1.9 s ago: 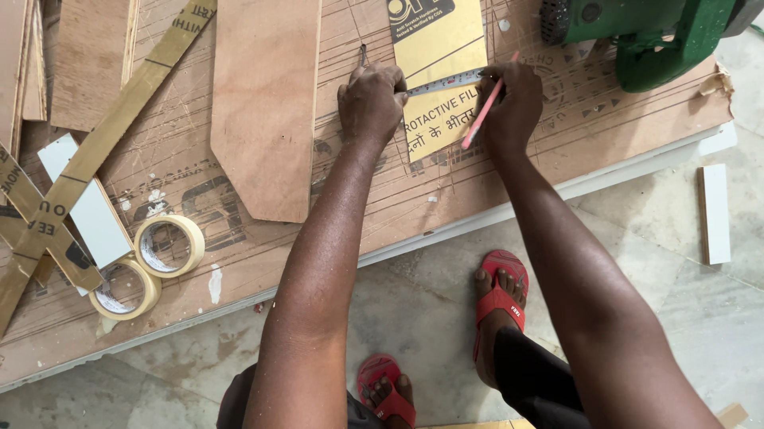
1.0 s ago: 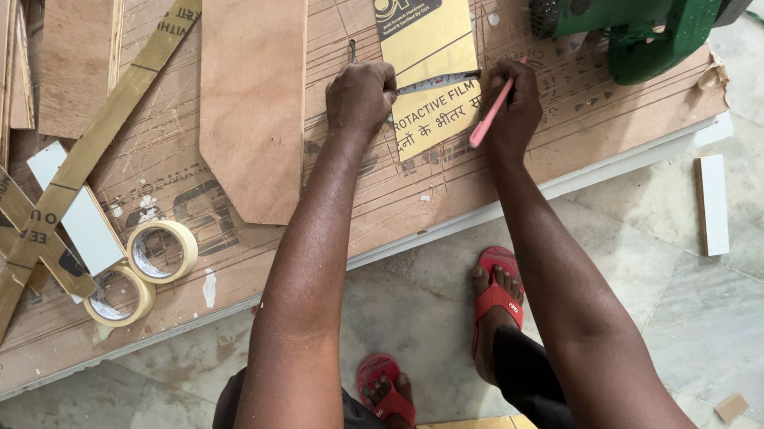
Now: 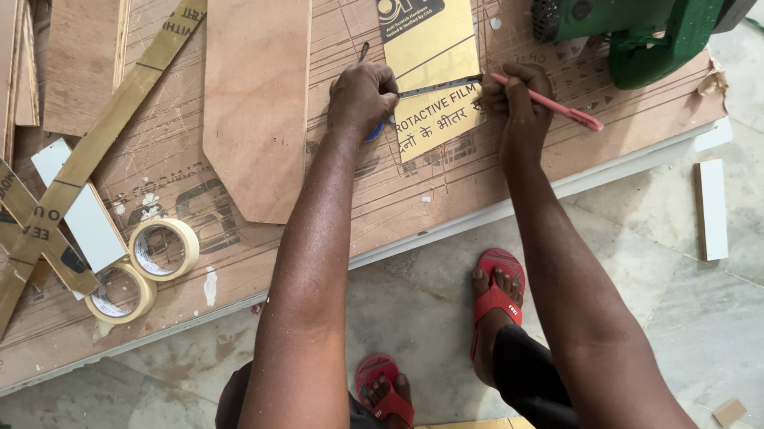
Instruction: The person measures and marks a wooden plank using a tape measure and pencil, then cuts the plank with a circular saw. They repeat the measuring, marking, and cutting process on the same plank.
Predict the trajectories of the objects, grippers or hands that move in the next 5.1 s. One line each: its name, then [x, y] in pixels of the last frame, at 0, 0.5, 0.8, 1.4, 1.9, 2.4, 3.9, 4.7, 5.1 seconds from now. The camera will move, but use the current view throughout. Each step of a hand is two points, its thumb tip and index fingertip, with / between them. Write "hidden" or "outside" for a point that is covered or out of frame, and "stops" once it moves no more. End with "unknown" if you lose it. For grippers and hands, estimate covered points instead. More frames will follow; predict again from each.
blue tape measure: [374, 123] [372, 128] [373, 128] [372, 130] [373, 130] [375, 130] [378, 112] [238, 191] [224, 184]
pink pencil: [544, 101] [511, 94] [504, 94] [500, 97] [500, 99] [501, 100] [537, 95] [445, 129] [350, 193]
plywood plank with tapered end: [257, 89] [257, 89] [257, 89] [257, 89] [257, 89] [257, 89] [257, 89] [252, 53] [253, 45]
gold laminate strip with printed film: [432, 66] [432, 66] [432, 66] [432, 66] [432, 66] [432, 66] [432, 66] outside outside
left hand: [395, 99]/[394, 96] [396, 100]/[395, 98] [398, 99]/[396, 98] [397, 101]/[395, 100] [397, 101]/[397, 100] [398, 101]/[398, 99] [385, 65]/[385, 69] [216, 140]/[213, 143] [202, 138]/[196, 142]
right hand: [513, 79]/[506, 71] [463, 88]/[467, 92] [459, 88]/[462, 93] [456, 91]/[459, 95] [457, 93]/[460, 97] [459, 93]/[462, 98] [494, 77]/[485, 75] [421, 126]/[448, 81] [345, 174]/[348, 146]

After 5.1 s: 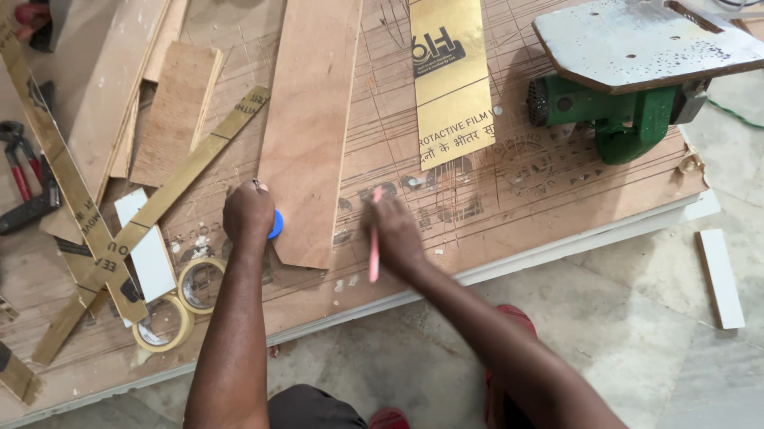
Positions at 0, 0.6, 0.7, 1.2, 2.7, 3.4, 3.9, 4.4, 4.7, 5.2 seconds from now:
blue tape measure: [273, 223] [328, 215] [341, 215] [356, 226] [337, 212] stops
pink pencil: [375, 235] [436, 219] [442, 217] [449, 233] [444, 254] [449, 253] [448, 254] [448, 256] [449, 257] [463, 237]
plywood plank with tapered end: [310, 119] [385, 111] [390, 109] [408, 120] [405, 122] [405, 125] [406, 126] [408, 122] [407, 121] [396, 89]
left hand: [262, 186]/[256, 190] [331, 174]/[336, 176] [347, 171]/[350, 178] [369, 188]/[362, 198] [356, 184]/[353, 163] [360, 189]/[355, 165] [361, 191]/[357, 166] [365, 180]/[344, 139] [412, 156]/[407, 75] [414, 167]/[409, 76]
right hand: [372, 219]/[375, 196] [419, 203]/[434, 179] [437, 201]/[446, 179] [453, 230]/[456, 203] [426, 267]/[445, 212] [425, 273]/[450, 211] [423, 278]/[450, 213] [428, 278]/[447, 216] [430, 277]/[446, 217] [440, 236]/[450, 193]

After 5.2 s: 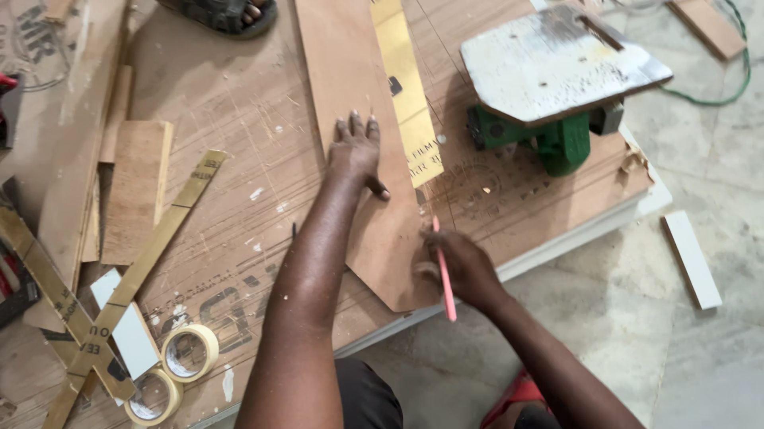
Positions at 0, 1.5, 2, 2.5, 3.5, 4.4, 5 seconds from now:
pink pencil: [443, 268] [271, 130] stops
plywood plank with tapered end: [356, 129] [373, 118] stops
green circular saw: [553, 105] [553, 105] [560, 88] [556, 56] [469, 144] stops
left hand: [387, 200]/[368, 112] [396, 158]/[377, 79] [385, 145]/[381, 89] [398, 153]/[388, 80] [397, 137]/[393, 80] [394, 125]/[391, 78] [395, 118]/[390, 73]
right hand: [421, 270]/[424, 227] [714, 56]/[709, 69] [588, 138]/[572, 132] [628, 82]/[624, 81] [506, 206]/[504, 185] [496, 200]/[502, 201] [493, 196]/[499, 198]

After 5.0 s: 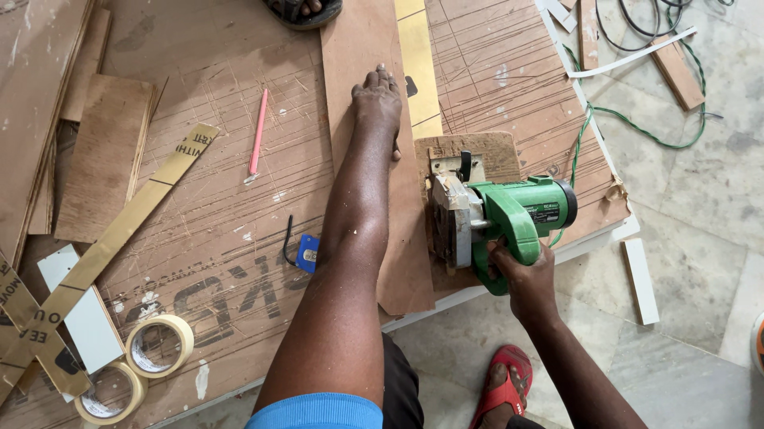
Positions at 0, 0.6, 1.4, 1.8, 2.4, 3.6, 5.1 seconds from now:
green circular saw: [492, 214] [489, 198] [495, 177] [495, 168] [492, 151] [486, 112] [474, 85]
left hand: [386, 122]/[387, 71] [383, 137]/[387, 69] [395, 159]/[396, 74] [397, 161]/[397, 74] [397, 164]/[397, 75] [384, 136]/[391, 75] [387, 161]/[391, 85]
right hand: [491, 247]/[495, 249] [487, 228]/[491, 228] [488, 199]/[494, 204] [490, 189]/[496, 192] [486, 171]/[491, 173] [479, 129]/[481, 126] [465, 99]/[467, 98]

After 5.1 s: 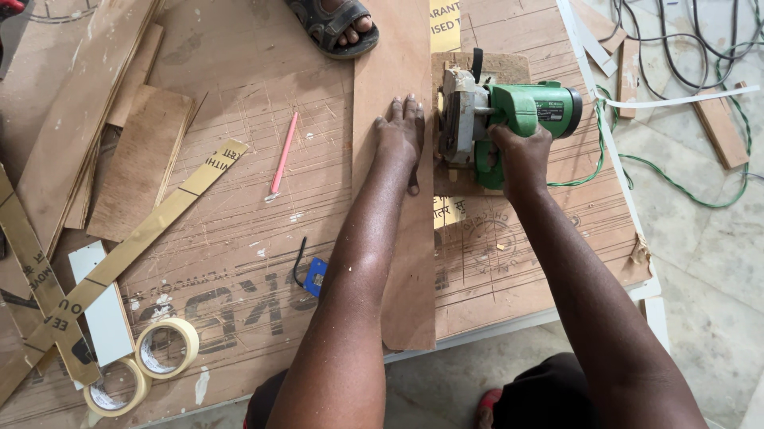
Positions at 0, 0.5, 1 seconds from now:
left hand: [408, 175]/[421, 102] [407, 182]/[422, 113] [420, 133]/[423, 122]

